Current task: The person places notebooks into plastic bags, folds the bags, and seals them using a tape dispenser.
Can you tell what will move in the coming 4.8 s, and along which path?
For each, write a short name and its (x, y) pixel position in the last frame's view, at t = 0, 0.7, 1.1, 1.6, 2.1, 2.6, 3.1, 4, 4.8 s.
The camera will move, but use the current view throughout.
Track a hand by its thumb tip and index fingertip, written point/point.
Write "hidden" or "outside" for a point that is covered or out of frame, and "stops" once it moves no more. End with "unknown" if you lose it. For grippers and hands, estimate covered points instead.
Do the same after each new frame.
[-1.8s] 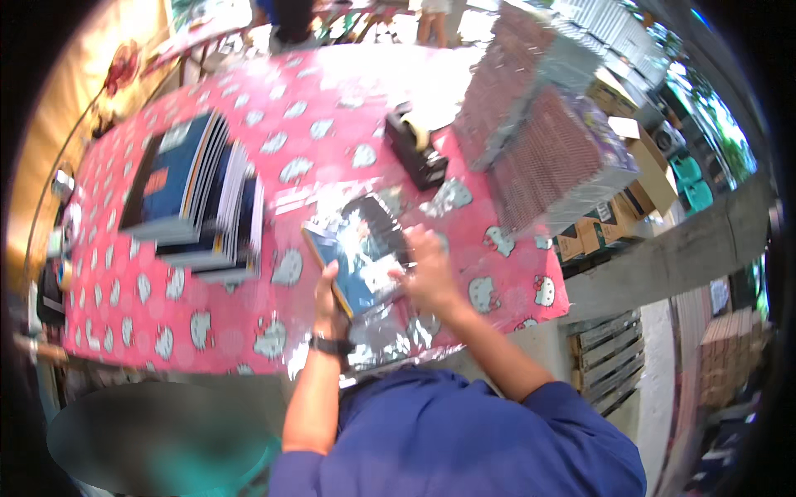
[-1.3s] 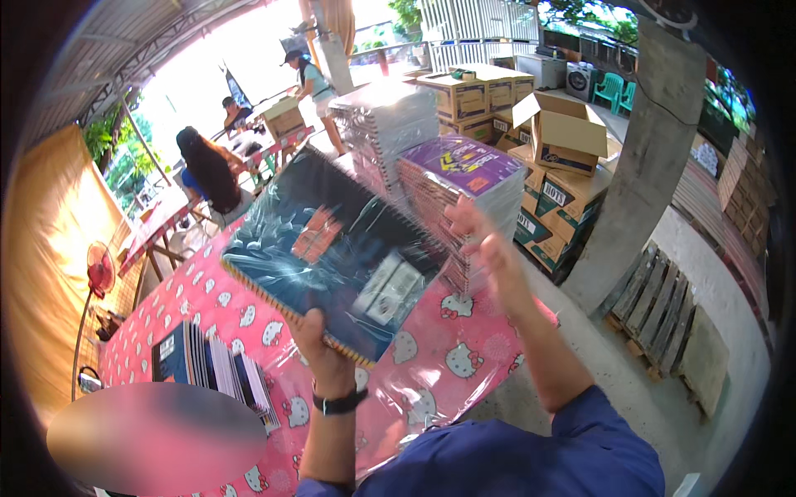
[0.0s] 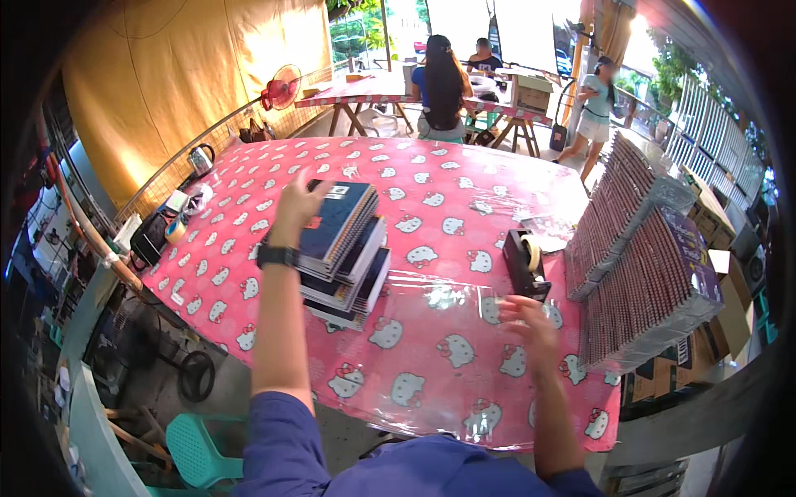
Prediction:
bundle of blue spiral notebooks: (331, 224) (415, 276) (473, 400) (461, 363) (453, 361) (458, 350) (459, 351) (463, 348) (461, 355)
clear plastic wrapping sheet: (435, 354) (435, 354) (435, 354) (504, 363) (508, 364) (499, 362) (485, 358) (501, 362) (458, 353)
left hand: (335, 189)/(310, 180) (379, 296)/(369, 267) (452, 408)/(446, 373) (448, 362)/(446, 369) (439, 361)/(439, 367) (444, 347)/(441, 355) (435, 336)/(441, 347) (452, 354)/(415, 330) (448, 365)/(420, 336)
right hand: (526, 307)/(514, 297) (435, 330)/(451, 276) (487, 411)/(499, 378) (540, 356)/(548, 350) (545, 357)/(546, 358) (552, 356)/(552, 356) (540, 349)/(543, 349) (438, 390)/(435, 368) (485, 354)/(492, 342)

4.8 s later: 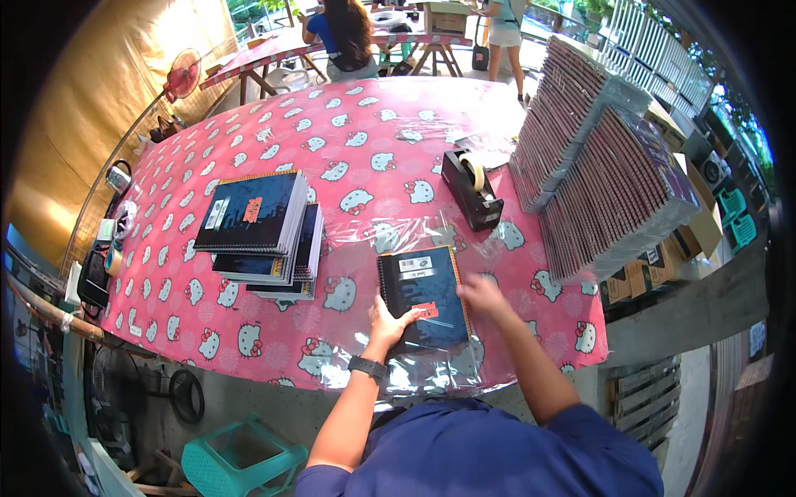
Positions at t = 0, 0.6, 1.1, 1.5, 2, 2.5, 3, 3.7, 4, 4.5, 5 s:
clear plastic wrapping sheet: (417, 304) (412, 304) (410, 303) (414, 303) (410, 302) (394, 309) (396, 310) (416, 309) (421, 306) stops
left hand: (413, 312)/(375, 288) (394, 285)/(369, 277) (384, 252)/(386, 252) (406, 299)/(381, 292) (407, 304)/(375, 295) (352, 313)/(339, 301) (360, 323)/(358, 315) (387, 229)/(371, 217) (374, 282)/(370, 262) (397, 312)/(390, 276) (422, 313)/(417, 276)
right hand: (448, 290)/(452, 276) (436, 309)/(449, 293) (445, 347)/(449, 311) (447, 302)/(454, 283) (432, 306)/(455, 279) unknown

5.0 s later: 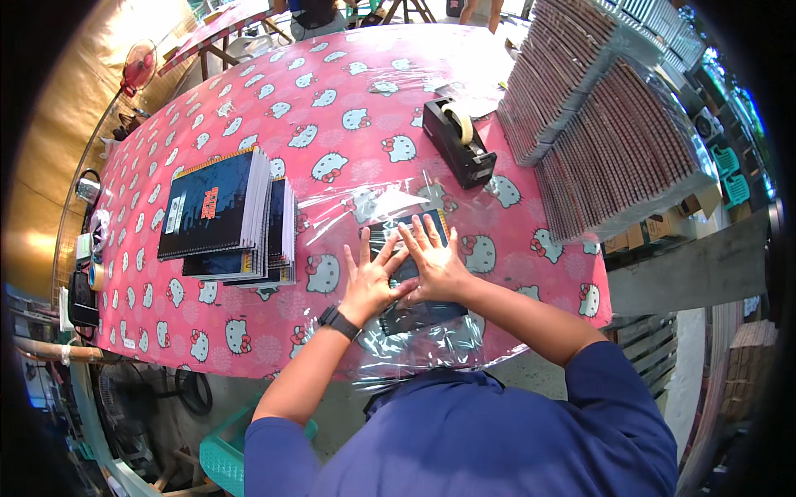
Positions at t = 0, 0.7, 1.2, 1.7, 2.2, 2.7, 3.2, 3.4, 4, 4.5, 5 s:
bundle of blue spiral notebooks: (417, 273) (413, 273) (411, 273) (413, 268) (423, 236) (421, 266) (425, 284) (417, 287) (418, 285) (423, 276) (433, 276)
clear plastic wrapping sheet: (417, 283) (414, 282) (413, 281) (414, 278) (425, 250) (420, 261) (424, 279) (416, 282) (417, 278) (422, 270) (432, 268)
right hand: (403, 301)/(402, 227) (479, 154)/(488, 140) (433, 223)/(442, 212) (456, 281)/(471, 260) (451, 248)/(458, 196) (448, 295)/(450, 230) (479, 290)/(473, 258) (462, 304)/(442, 279) (470, 319)/(420, 290) (494, 142)/(495, 149) (479, 189)/(480, 193)

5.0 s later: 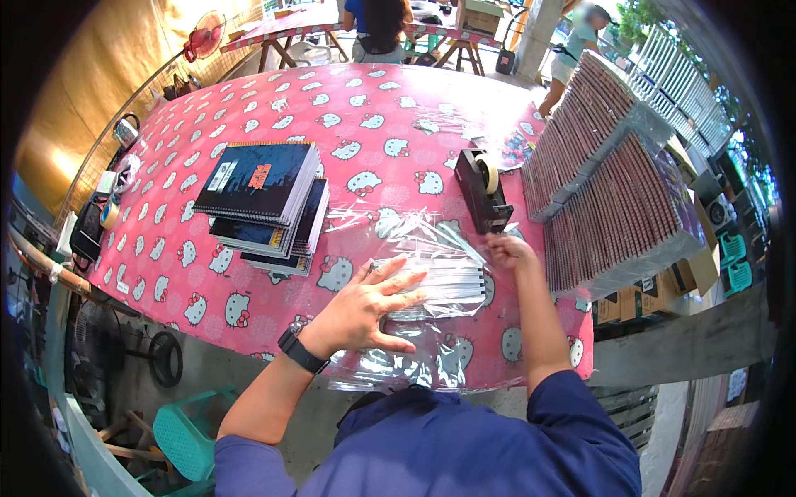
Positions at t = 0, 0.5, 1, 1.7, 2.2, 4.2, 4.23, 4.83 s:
bundle of blue spiral notebooks: (429, 287) (420, 281) (424, 289) (411, 285) (418, 284) (419, 292) (419, 292) (389, 289)
clear plastic wrapping sheet: (429, 281) (418, 274) (418, 268) (413, 273) (418, 285) (420, 283) (421, 283) (394, 281)
left hand: (405, 352)/(419, 298) (395, 344)/(414, 289) (385, 261)/(368, 226) (408, 270)/(404, 245) (399, 320)/(398, 247) (413, 274)/(408, 265) (412, 272)/(406, 262) (403, 302)/(391, 272)
right hand: (480, 232)/(480, 235) (449, 279)/(474, 255) (442, 234)/(438, 222) (434, 209)/(438, 212) (450, 328)/(428, 244) (441, 267)/(435, 257) (440, 267)/(434, 256) (422, 284)/(424, 272)

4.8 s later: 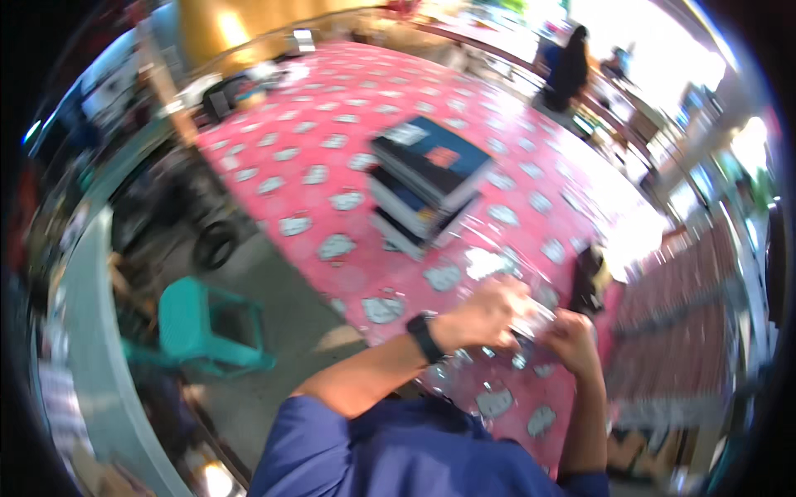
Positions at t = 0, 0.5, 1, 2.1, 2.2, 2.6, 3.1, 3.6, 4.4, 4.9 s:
bundle of blue spiral notebooks: (516, 326) (532, 340) (535, 337) (535, 338) (523, 339) (536, 333) (548, 322) (545, 341) (549, 339) (539, 338)
clear plastic wrapping sheet: (522, 323) (532, 336) (533, 335) (532, 337) (522, 338) (531, 332) (549, 314) (554, 327) (552, 335) (542, 332)
left hand: (519, 343)/(527, 314) (528, 327)/(524, 309) (522, 315)/(520, 306) (534, 319)/(530, 292) (535, 331)/(547, 280) (540, 359)/(601, 332) (514, 332)/(528, 283) (568, 276)/(572, 267) (532, 361)/(527, 355) (576, 323)/(606, 280)
right hand: (539, 340)/(546, 333) (541, 315)/(550, 305) (617, 298)/(611, 303) (532, 322)/(539, 330) (536, 335)/(542, 328) (533, 399)/(531, 396) (550, 348)/(571, 326) (586, 351)/(598, 339) (565, 372)/(582, 349) (546, 374)/(559, 350)

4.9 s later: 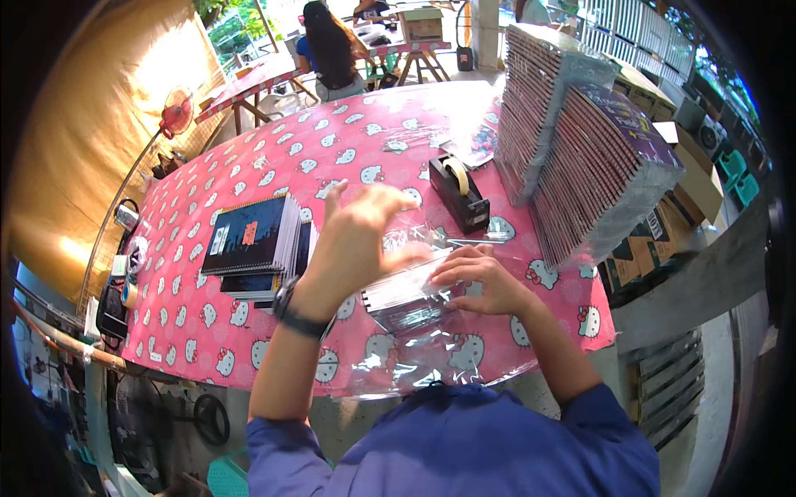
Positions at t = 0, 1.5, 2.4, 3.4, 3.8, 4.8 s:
left hand: (415, 258)/(403, 202) (409, 357)/(412, 296) (409, 345)/(412, 300) (366, 264)/(352, 238) (400, 250)/(403, 250) (387, 283)/(387, 270)
right hand: (452, 307)/(439, 283) (445, 227)/(414, 237) (456, 222)/(463, 227) (413, 242)/(421, 237) (418, 231)/(413, 222) (424, 271)/(420, 261)

